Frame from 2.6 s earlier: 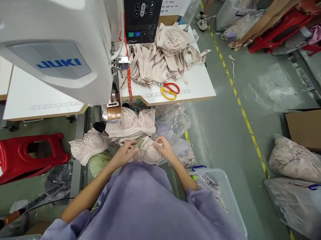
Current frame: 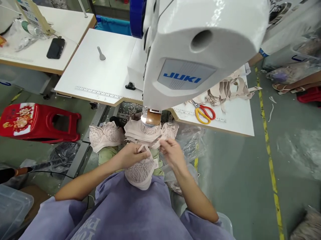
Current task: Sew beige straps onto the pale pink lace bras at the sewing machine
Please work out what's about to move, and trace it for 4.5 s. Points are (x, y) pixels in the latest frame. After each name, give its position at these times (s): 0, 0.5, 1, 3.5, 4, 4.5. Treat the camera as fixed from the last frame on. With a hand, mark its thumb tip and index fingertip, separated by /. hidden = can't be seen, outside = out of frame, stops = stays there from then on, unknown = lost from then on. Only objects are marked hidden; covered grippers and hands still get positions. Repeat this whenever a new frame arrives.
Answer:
pale pink lace bra: (140, 171) (139, 170) (153, 150) (154, 128) (154, 131) (159, 130)
beige bra strap: (154, 144) (150, 146) (164, 127) hidden hidden hidden
left hand: (151, 154)/(140, 160) (146, 156)/(139, 159) (150, 144)/(156, 139) (153, 119)/(144, 130) (152, 119)/(156, 124) (147, 121)/(150, 119)
right hand: (161, 141)/(159, 142) (146, 150)/(143, 151) (162, 128)/(157, 129) unknown

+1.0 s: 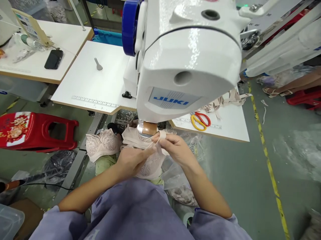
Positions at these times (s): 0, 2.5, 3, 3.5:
pale pink lace bra: (149, 164) (148, 147) (149, 147) (151, 145)
left hand: (147, 156)/(153, 149) (149, 130)/(140, 142) (149, 130)/(152, 134) (143, 132)/(146, 129)

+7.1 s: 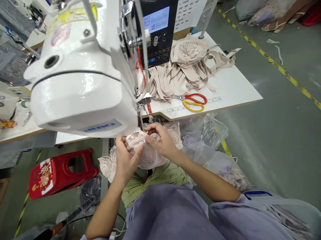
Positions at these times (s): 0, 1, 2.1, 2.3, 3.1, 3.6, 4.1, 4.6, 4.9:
pale pink lace bra: (146, 153) (163, 178) (126, 178) (133, 179) (145, 164) (128, 161) (134, 162) (127, 162) (129, 162)
beige bra strap: hidden (153, 155) (76, 166) (87, 169) hidden hidden (144, 172) (138, 166) (139, 162)
left hand: (141, 146)/(128, 136) (135, 155)/(146, 158) (29, 172)/(41, 160) (70, 159)/(78, 163) (152, 185)/(153, 180) (131, 167)/(133, 164) (136, 172)/(139, 162) (135, 168)/(138, 163) (137, 168)/(141, 164)
right hand: (145, 136)/(146, 131) (157, 160)/(153, 159) (163, 169)/(163, 164) (159, 162)/(164, 157) (147, 149)/(147, 152) (135, 166)/(135, 165) (142, 177)/(141, 170) (142, 171)/(138, 170) (142, 167)/(139, 166)

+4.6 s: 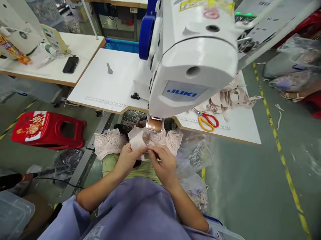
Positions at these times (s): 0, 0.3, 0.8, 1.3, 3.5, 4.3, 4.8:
pale pink lace bra: (140, 139) (141, 141) (143, 144) (142, 142) (138, 142) (143, 125) (144, 126)
beige bra strap: (149, 147) (150, 144) (157, 156) (154, 153) hidden hidden hidden
left hand: (148, 146)/(147, 145) (148, 148)/(149, 147) (152, 156)/(152, 160) (150, 152)/(144, 156) (146, 161)/(148, 133) (147, 136)/(159, 126) (151, 140)/(160, 127)
right hand: (152, 152)/(148, 150) (151, 148)/(148, 147) (154, 156)/(153, 157) (152, 154)/(151, 155) (151, 130)/(153, 134) (161, 125)/(160, 125) (163, 125)/(161, 125)

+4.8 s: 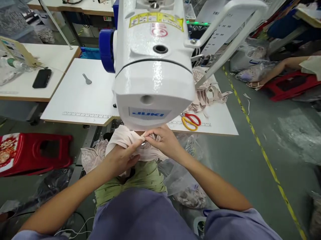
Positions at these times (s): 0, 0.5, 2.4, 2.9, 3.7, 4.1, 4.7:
pale pink lace bra: (127, 140) (127, 142) (126, 139) (128, 141) (130, 141) (150, 190) (131, 153)
left hand: (137, 154)/(144, 139) (134, 156)/(142, 142) (140, 149)/(139, 139) (142, 148)/(142, 133) (144, 152)/(131, 131) (145, 185)/(151, 176) (134, 159)/(135, 170)
right hand: (147, 137)/(145, 137) (151, 142)/(143, 143) unknown

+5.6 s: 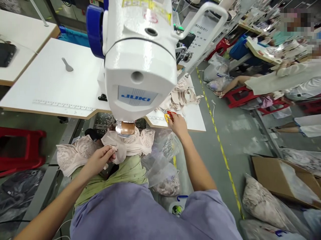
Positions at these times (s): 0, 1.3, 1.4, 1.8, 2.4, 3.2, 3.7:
pale pink lace bra: (115, 145) (108, 146) (108, 146) (107, 145) (104, 146) (129, 167) (115, 138)
beige bra strap: hidden (112, 150) (112, 150) (109, 151) (111, 151) (142, 153) (136, 128)
red and yellow scissors: (168, 117) (131, 168) (129, 166) (126, 164) (159, 123) (168, 121) (168, 121)
left hand: (115, 148)/(113, 158) (112, 149)/(113, 157) (112, 149)/(113, 158) (112, 148)/(113, 157) (111, 150)/(111, 161) (112, 214)/(126, 160) (129, 165)/(125, 138)
right hand: (170, 119)/(170, 112) (135, 174)/(132, 161) (132, 173)/(129, 159) (128, 169)/(126, 158) (159, 134)/(164, 124) (142, 157)/(133, 162) (131, 134)/(132, 140)

